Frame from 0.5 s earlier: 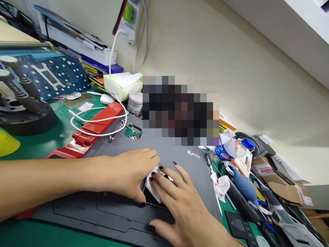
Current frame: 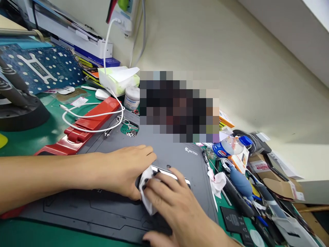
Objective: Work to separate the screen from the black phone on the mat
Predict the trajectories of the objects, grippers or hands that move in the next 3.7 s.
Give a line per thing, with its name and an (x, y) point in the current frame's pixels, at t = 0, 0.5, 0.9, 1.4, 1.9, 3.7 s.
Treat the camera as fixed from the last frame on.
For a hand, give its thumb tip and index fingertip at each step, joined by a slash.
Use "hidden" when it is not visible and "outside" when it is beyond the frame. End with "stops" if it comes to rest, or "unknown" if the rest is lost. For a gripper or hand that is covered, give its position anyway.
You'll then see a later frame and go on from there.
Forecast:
black smartphone: (166, 181) (163, 184) (156, 189) (158, 189) (156, 191) hidden
white cleaning wipe: (147, 189) (148, 195) (156, 186) (152, 193) (158, 179) (164, 185)
left hand: (132, 194)/(147, 171) (128, 198)/(147, 172) (126, 199)/(146, 173) (124, 198)/(144, 175) (145, 202)/(161, 168) unknown
right hand: (146, 231)/(139, 187) (151, 224)/(143, 193) (152, 218)/(146, 190) (148, 238)/(147, 200) (154, 219)/(149, 181) (151, 209)/(157, 182)

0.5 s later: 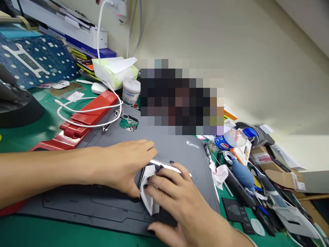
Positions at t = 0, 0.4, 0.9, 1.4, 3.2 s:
black smartphone: (164, 178) (157, 183) (160, 183) (157, 185) hidden
white cleaning wipe: (149, 189) (157, 180) (153, 187) (159, 173) (165, 179)
left hand: (129, 192)/(147, 167) (127, 193)/(147, 167) (125, 193)/(145, 169) (146, 195)/(162, 162) unknown
right hand: (152, 217)/(144, 187) (153, 211)/(147, 184) (149, 230)/(148, 194) (155, 212)/(150, 175) (153, 203)/(158, 176)

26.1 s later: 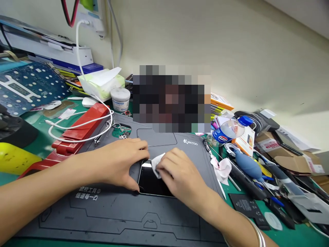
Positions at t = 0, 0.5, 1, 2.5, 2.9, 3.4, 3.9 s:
black smartphone: (159, 180) (158, 180) (157, 182) (165, 177) (166, 180) stops
white cleaning wipe: (158, 165) (146, 171) (150, 160) (154, 170) (153, 160) (154, 164) (152, 162)
left hand: (131, 188)/(141, 165) (129, 182)/(141, 165) (132, 185)/(144, 164) (134, 188)/(148, 155) (135, 188)/(146, 160) stops
right hand: (158, 167)/(156, 177) (160, 170)/(147, 176) (162, 170)/(148, 167) (140, 217)/(143, 175) (135, 218)/(138, 173) (132, 228)/(139, 182) (133, 227)/(141, 184)

